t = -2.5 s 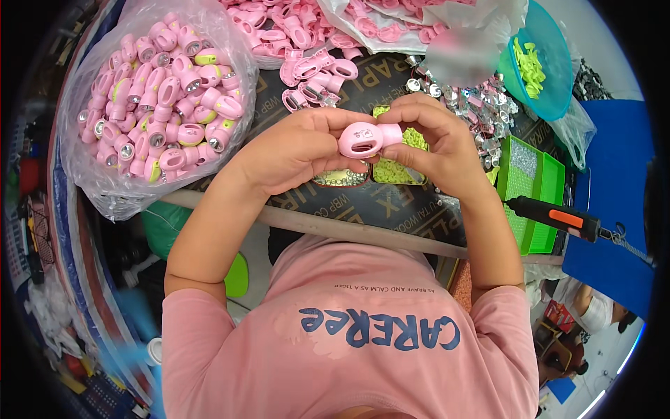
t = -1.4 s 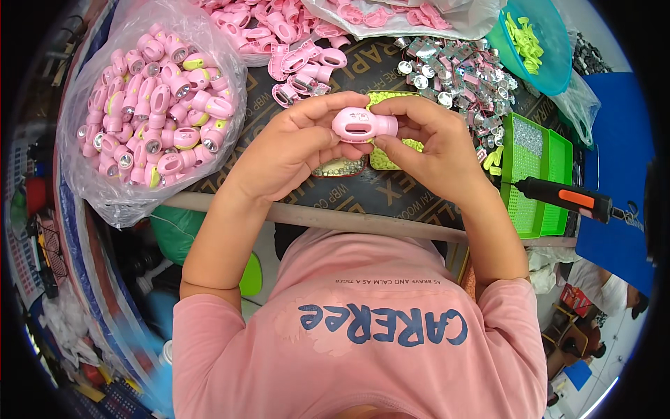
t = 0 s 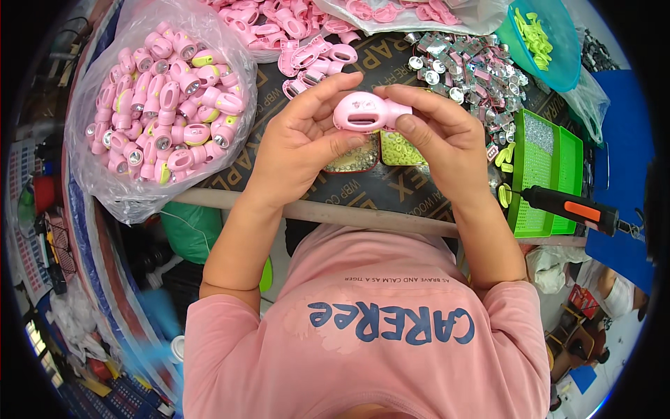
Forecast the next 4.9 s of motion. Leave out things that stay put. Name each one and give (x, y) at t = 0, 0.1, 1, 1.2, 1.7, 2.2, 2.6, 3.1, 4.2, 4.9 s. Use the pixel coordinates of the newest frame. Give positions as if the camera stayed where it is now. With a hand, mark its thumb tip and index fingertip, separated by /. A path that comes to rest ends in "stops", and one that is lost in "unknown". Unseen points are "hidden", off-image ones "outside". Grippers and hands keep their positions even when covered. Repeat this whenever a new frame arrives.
pink toy flashlight: (368, 112) (368, 115) (365, 109) (366, 106) (361, 107) (370, 109) (366, 118) (373, 114) (373, 112) (382, 106)
left hand: (362, 140)/(353, 75) (359, 139)/(351, 75) (354, 128)/(354, 81) (355, 120)/(356, 74) (338, 103)/(352, 73) (330, 107)/(351, 78) (329, 118)/(348, 94) (331, 131)/(340, 118) (326, 119)/(330, 107) (341, 126)/(334, 93)
right hand: (398, 121)/(389, 90) (420, 102)/(407, 76) (385, 136)/(383, 95) (382, 133)/(381, 91) (377, 132)/(376, 96) (382, 141)/(385, 97) (381, 139)/(375, 103) (384, 135)/(378, 100) (385, 132)/(380, 94) (389, 122)/(392, 92)

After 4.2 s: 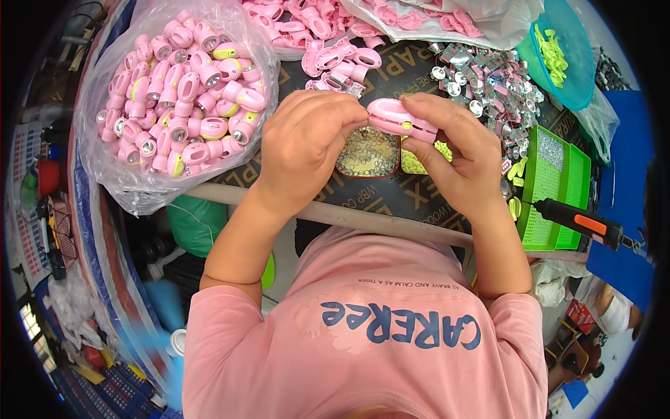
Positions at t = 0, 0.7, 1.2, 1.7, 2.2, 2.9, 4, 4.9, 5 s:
pink toy flashlight: (401, 120) (411, 116) (400, 125) (395, 130) (390, 118) (419, 141) (461, 147) (485, 174) (485, 178)
yellow-green battery cover: hidden hidden hidden hidden hidden hidden (469, 164) (495, 170) (495, 174)
left hand: (353, 123)/(359, 112) (368, 132)/(367, 99) (392, 142)/(407, 99) (381, 99)/(393, 101) (386, 77)/(403, 107) (414, 98)/(435, 124) (452, 112)/(471, 123) (478, 170)/(483, 135) (472, 181)/(489, 146)
right hand: (410, 141)/(410, 104) (415, 132)/(423, 104) (407, 148)/(423, 112) (402, 125)/(420, 113) (447, 77)/(430, 89) (510, 208)/(509, 208) (474, 168)/(476, 150) (486, 190)/(494, 165) (486, 194)/(494, 169)

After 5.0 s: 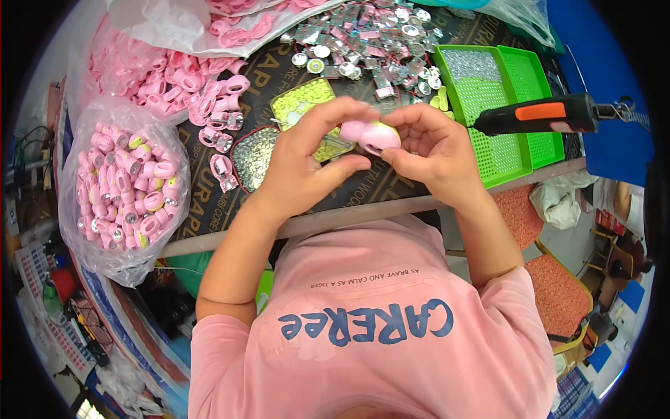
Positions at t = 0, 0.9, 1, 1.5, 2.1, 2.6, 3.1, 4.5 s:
pink toy flashlight: (372, 136) (421, 170) (422, 170) (420, 169) (419, 169) (418, 169) (418, 170) (418, 192)
black and orange electric screwdriver: (536, 115) (556, 81) (543, 77) (531, 73) (561, 99) (546, 164) (537, 171) (579, 89)
yellow-green battery cover: (382, 126) (426, 161) (427, 161) (426, 161) (425, 159) hidden hidden (428, 189)
left hand: (357, 147)/(353, 103) (410, 184)/(419, 168) (409, 184)/(418, 167) (409, 184)/(416, 167) (410, 184)/(417, 165) (409, 182)/(407, 169) (409, 182)/(403, 175) (409, 216)/(420, 211)
right hand: (384, 152)/(384, 120) (527, 64)/(534, 63) (512, 58)/(520, 61) (492, 58)/(504, 58) (546, 78)/(546, 81) (511, 148)/(529, 138) (480, 157)/(507, 144) (564, 67)/(565, 77)

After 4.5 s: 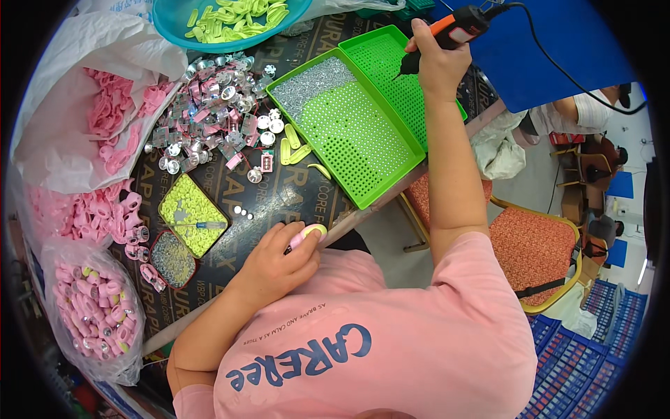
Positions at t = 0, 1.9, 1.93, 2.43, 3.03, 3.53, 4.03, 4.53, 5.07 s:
pink toy flashlight: (305, 237) (316, 232) (316, 232) (317, 231) (317, 232) (317, 231) (317, 231) (312, 233) (312, 233)
black and orange electric screwdriver: (444, 37) (338, 157) (341, 158) (343, 165) (348, 167) (344, 167) (341, 167) (337, 167) (324, 166)
right hand: (415, 23)/(422, 33) (294, 175)/(306, 156) (296, 174)/(309, 154) (303, 181)/(317, 160) (297, 181)/(311, 163) (295, 183)/(309, 162) (292, 183)/(308, 164) (288, 187)/(304, 168) (277, 195)/(290, 174)

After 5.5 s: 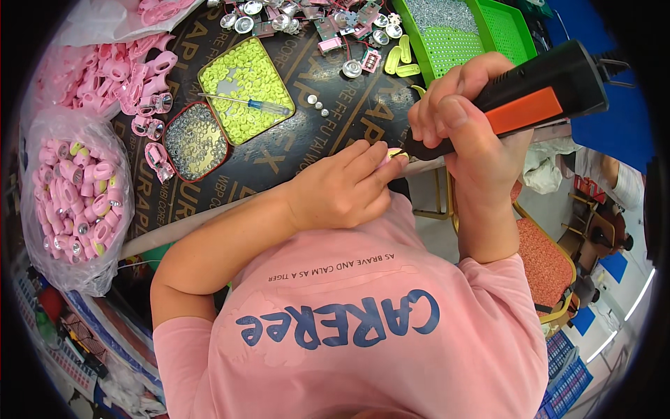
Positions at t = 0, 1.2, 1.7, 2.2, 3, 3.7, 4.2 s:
pink toy flashlight: (389, 158) (348, 153) (355, 162) (356, 164) (319, 126) (75, 188) (42, 245)
black and orange electric screwdriver: (510, 103) (478, 148) (420, 146) (388, 165) (469, 69) (487, 61) (487, 61)
yellow-green battery cover: (397, 153) (358, 149) (362, 161) (361, 163) hidden hidden hidden
left hand: (371, 195)/(372, 183) (346, 171)/(369, 154) (345, 186)/(368, 171) (344, 188)/(366, 174) (307, 138)/(317, 105) (85, 192)/(69, 181) (43, 238)/(36, 235)
right hand: (436, 95)/(462, 88) (411, 132)/(465, 80) (374, 137)/(419, 91) (360, 152)/(408, 109) (421, 86)/(457, 34) (320, 203)/(296, 160) (248, 149)/(239, 117)

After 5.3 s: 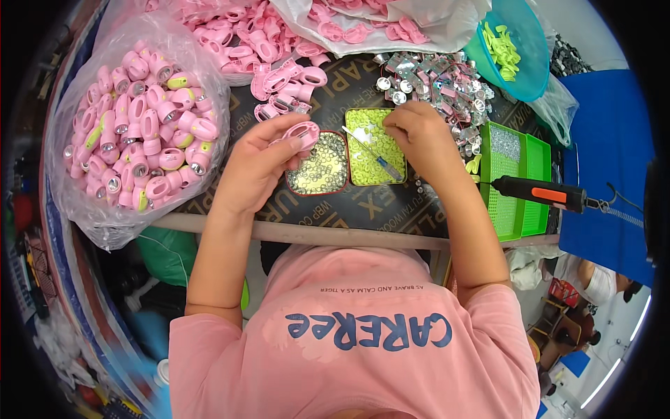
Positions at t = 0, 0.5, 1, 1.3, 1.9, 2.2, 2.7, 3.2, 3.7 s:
pink flashlight half with light module: (300, 136) (319, 132) (316, 134) (317, 126) (315, 131) (316, 143) (312, 137) (311, 118) (304, 128)
tiny yellow-green switch button: hidden hidden hidden (342, 127) (348, 145) hidden hidden hidden hidden
left hand: (299, 141)/(306, 119) (310, 128)/(324, 114) (302, 127)/(322, 114) (315, 129)/(329, 111) (306, 123)/(325, 108) (320, 120)/(340, 119) (314, 114)/(336, 116) (301, 112)/(317, 102) (290, 125)/(308, 115)
right hand: (391, 132)/(390, 125) (373, 127)/(375, 126) (370, 129)/(367, 125) (348, 133)/(351, 124) (350, 149)/(349, 144) (347, 140)/(342, 132) (348, 155)/(333, 136) (394, 68)/(392, 59) (376, 19)/(370, 13)

